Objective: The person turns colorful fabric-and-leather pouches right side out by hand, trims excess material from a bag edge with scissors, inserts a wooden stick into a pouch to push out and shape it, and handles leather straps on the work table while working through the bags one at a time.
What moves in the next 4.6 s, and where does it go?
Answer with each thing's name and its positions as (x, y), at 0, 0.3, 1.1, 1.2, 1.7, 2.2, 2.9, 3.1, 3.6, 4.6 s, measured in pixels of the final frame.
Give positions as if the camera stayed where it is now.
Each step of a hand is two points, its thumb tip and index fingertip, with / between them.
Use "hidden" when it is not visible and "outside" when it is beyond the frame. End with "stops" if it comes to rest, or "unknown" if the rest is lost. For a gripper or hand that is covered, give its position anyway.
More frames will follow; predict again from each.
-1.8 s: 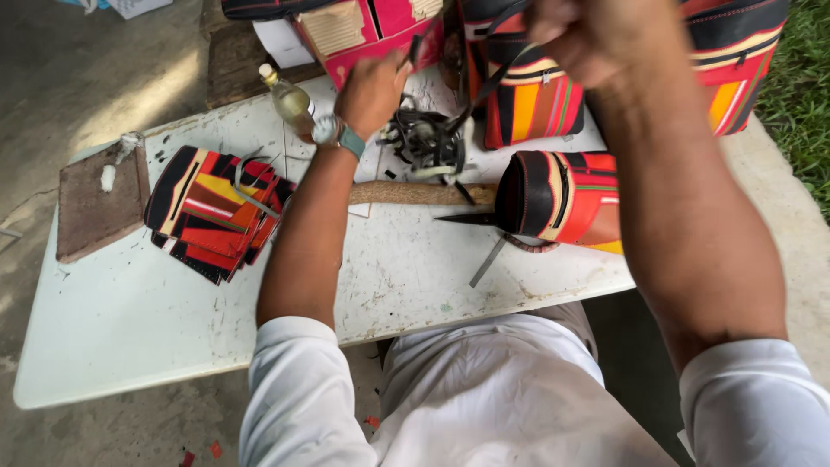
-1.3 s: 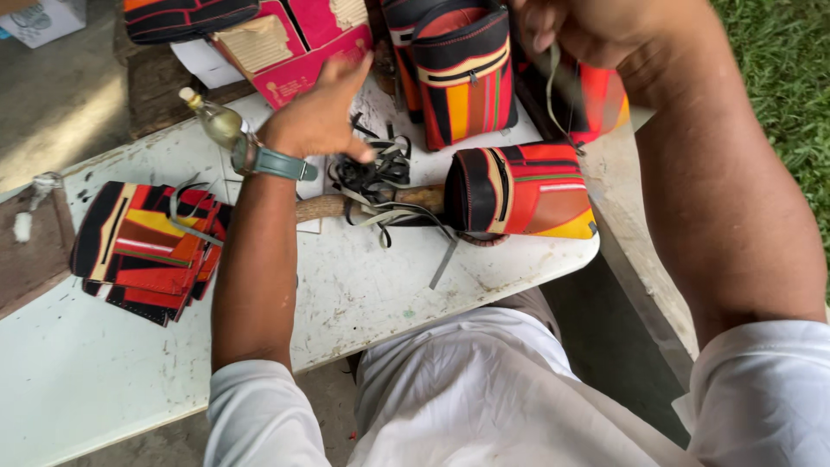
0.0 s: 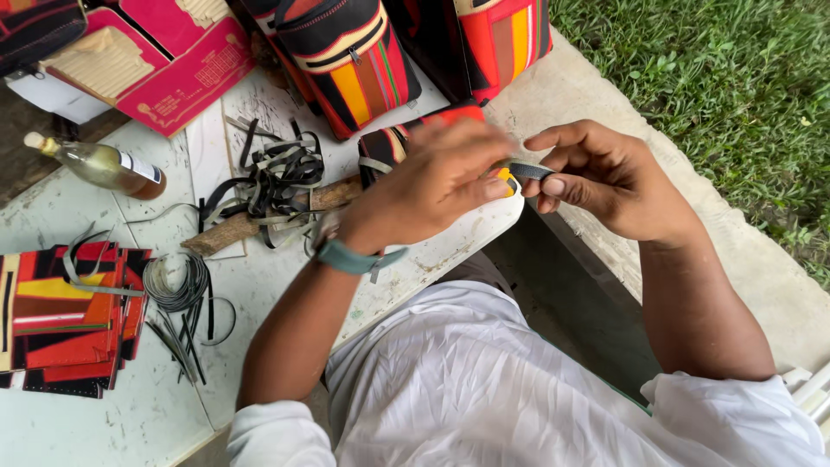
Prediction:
red, black and yellow patchwork pouch: (412, 140) (412, 140) (412, 140) (412, 140) (412, 140) (412, 140) (412, 140) (412, 140) (430, 148) (447, 164)
long black leather strip: (527, 170) (515, 166) (550, 157) (552, 151) (473, 186) (469, 194) (548, 234) (575, 223) (602, 215) (497, 236)
left hand: (492, 193)/(497, 150) (501, 168)/(507, 179) (498, 211)/(502, 208) (490, 210)/(500, 201) (464, 197)/(465, 170) (444, 181)/(433, 182) (495, 242)/(492, 228) (415, 232)/(415, 214) (376, 121)/(388, 113) (380, 184)/(404, 171)
right hand: (555, 184)/(538, 150) (520, 185)/(524, 155) (673, 18)/(658, 38) (667, 29)/(650, 36) (497, 198)/(495, 192) (476, 204)/(478, 205) (607, 199)/(569, 192) (642, 176)/(611, 167) (700, 120)/(684, 90) (504, 199)/(486, 126)

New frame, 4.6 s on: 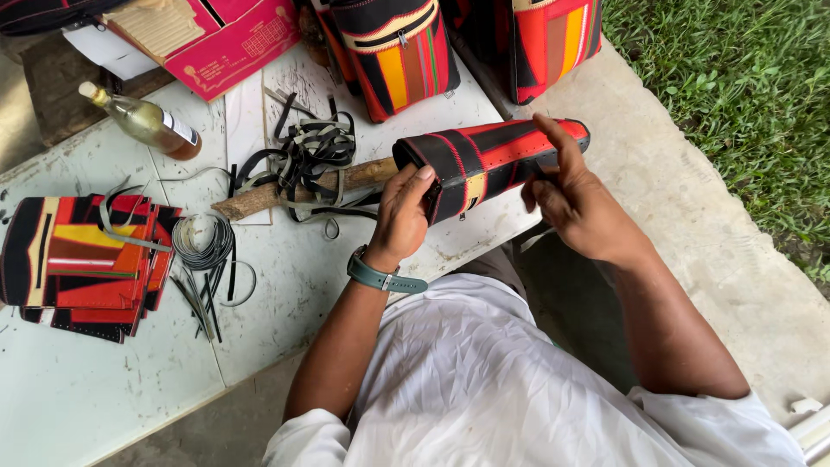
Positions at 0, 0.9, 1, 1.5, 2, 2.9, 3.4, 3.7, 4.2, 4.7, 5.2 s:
red, black and yellow patchwork pouch: (490, 158) (501, 157) (514, 151) (495, 143) (486, 151) (478, 147) (465, 162) (462, 168) (461, 169) (454, 176) (452, 181)
long black leather strip: (532, 233) (528, 257) (520, 244) (481, 177) (465, 185) (481, 182) (482, 183) (473, 187) stops
left hand: (423, 170)/(448, 160) (467, 190)/(475, 160) (481, 195)/(481, 166) (444, 172)/(454, 159) (446, 174)/(450, 197) (431, 179)/(435, 192) (421, 212)/(416, 215) (420, 217)/(418, 211) (428, 213)/(428, 201) (440, 208)/(438, 188) (439, 210)/(435, 191)
right hand: (543, 199)/(536, 124) (509, 203)/(511, 124) (500, 217)/(493, 120) (504, 182)/(495, 172) (480, 193)/(481, 193) (488, 199)/(496, 171) (530, 178)/(540, 166) (517, 171)/(527, 162) (506, 169)/(518, 160) (498, 173)/(513, 165) (491, 174)/(514, 168)

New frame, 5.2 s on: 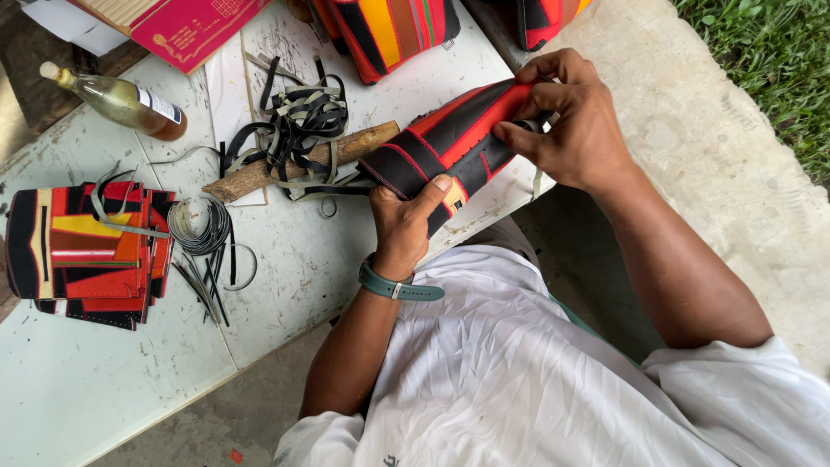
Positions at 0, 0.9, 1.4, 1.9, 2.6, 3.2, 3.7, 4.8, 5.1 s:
red, black and yellow patchwork pouch: (451, 147) (444, 130) (451, 118) (453, 110) (452, 113) (545, 53) (516, 95) (506, 102) (500, 107)
long black leather strip: (477, 153) (475, 159) (488, 126) (493, 105) (489, 108) (562, 121) (509, 155) (508, 145) (506, 146)
left hand: (444, 178)/(438, 156) (457, 183)/(447, 123) (456, 145)/(441, 92) (453, 140)/(439, 92) (451, 141)/(437, 94) (512, 171)/(495, 84) (489, 173)/(456, 135) (489, 182)/(458, 148) (488, 182)/(456, 149)
right hand: (500, 133)/(526, 125) (469, 164)/(496, 151) (523, 113)/(534, 101) (534, 69)/(543, 64) (529, 65)/(540, 62) (525, 118)/(543, 113) (558, 156)/(557, 132) (550, 129)/(580, 107) (548, 130)/(577, 113)

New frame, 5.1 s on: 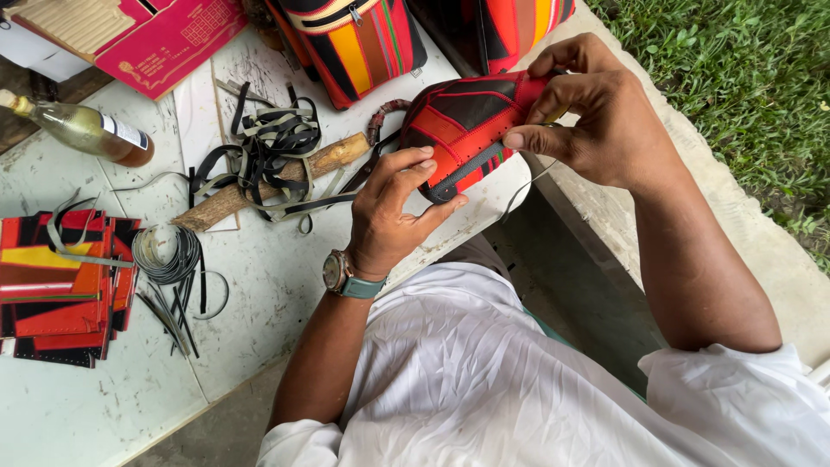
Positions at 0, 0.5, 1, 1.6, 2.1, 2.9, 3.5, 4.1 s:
red, black and yellow patchwork pouch: (467, 126) (456, 136) (464, 122) (486, 121) (488, 119) (485, 127) (508, 120) (475, 148)
long black leather strip: (475, 162) (449, 159) (468, 138) (499, 133) (537, 115) (532, 126) (489, 175) (471, 183)
left hand: (459, 197)/(427, 166) (448, 198)/(411, 168) (465, 187)/(448, 99) (471, 156)/(458, 106) (486, 130)/(472, 82) (495, 148)/(481, 98) (467, 217)/(460, 144) (446, 215)/(426, 178)
right hand: (513, 147)/(538, 130) (481, 138)/(507, 126) (488, 140)/(514, 119) (533, 115)/(549, 109) (512, 116)/(532, 109) (573, 108)/(589, 99) (473, 174)/(485, 171) (511, 165)/(524, 156)

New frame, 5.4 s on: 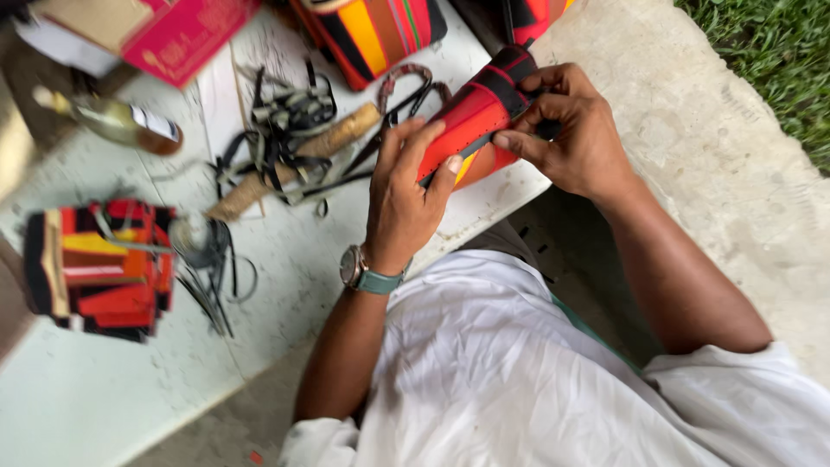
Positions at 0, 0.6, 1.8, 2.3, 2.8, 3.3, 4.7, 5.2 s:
red, black and yellow patchwork pouch: (473, 123) (488, 126) (488, 137) (481, 137) (491, 135) (393, 215) (321, 207) (313, 201)
long black leather strip: (475, 144) (496, 141) (496, 149) (486, 148) (516, 131) (413, 243) (337, 203) (327, 196)
scissors with wrapped handles: (392, 117) (392, 117) (392, 117) (392, 117) (392, 117) hidden (392, 69) (429, 109)
left hand: (457, 166)/(435, 127) (448, 166)/(436, 137) (452, 173)/(438, 144) (458, 162)/(428, 120) (501, 133)/(472, 106) (416, 204)/(396, 83) (305, 175)/(316, 148) (293, 155)/(304, 127)
right hand: (502, 142)/(521, 132) (554, 106)/(562, 102) (544, 122)/(553, 88) (515, 133)/(513, 106) (518, 125)/(507, 108) (449, 195)/(425, 144) (379, 135)/(395, 96) (446, 132)/(452, 84)

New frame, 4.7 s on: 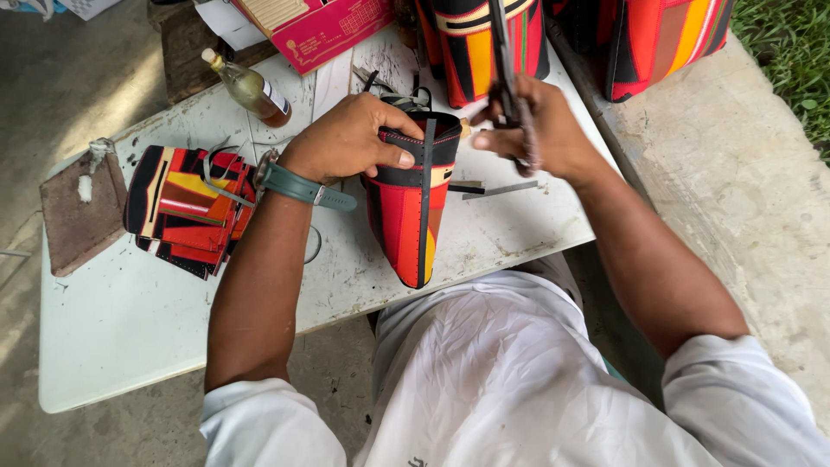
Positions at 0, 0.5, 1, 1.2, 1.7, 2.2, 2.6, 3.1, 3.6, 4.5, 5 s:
red, black and yellow patchwork pouch: (411, 195) (403, 189) (406, 190) (408, 189) (399, 185) (397, 145) (767, 114) (676, 155) (709, 166) (761, 162) (791, 195)
long black leather strip: (425, 195) (415, 188) (418, 192) (421, 188) (410, 196) (389, 189) (815, 145) (688, 164) (714, 169) (812, 166) outside
scissors with wrapped handles: (508, 91) (526, 134) (508, 136) (507, 134) (539, 130) (492, 176) stops
left hand: (407, 163)/(421, 144) (400, 145)/(414, 124) (411, 138)/(428, 121) (412, 136)/(429, 120) (403, 130)/(404, 121) (383, 118)/(374, 104) (614, 189)/(643, 177) (626, 219)/(656, 190) (724, 192)/(748, 161) (639, 186)/(640, 171) (690, 269)/(680, 252)
right hand: (478, 145)/(501, 115) (534, 158)/(552, 117) (533, 149)/(545, 123) (532, 147)/(542, 121) (550, 151)/(565, 132) (541, 151)/(542, 105) outside (765, 86)/(761, 74) (794, 95)/(784, 97) (807, 210)/(797, 195) (751, 192)/(759, 169)

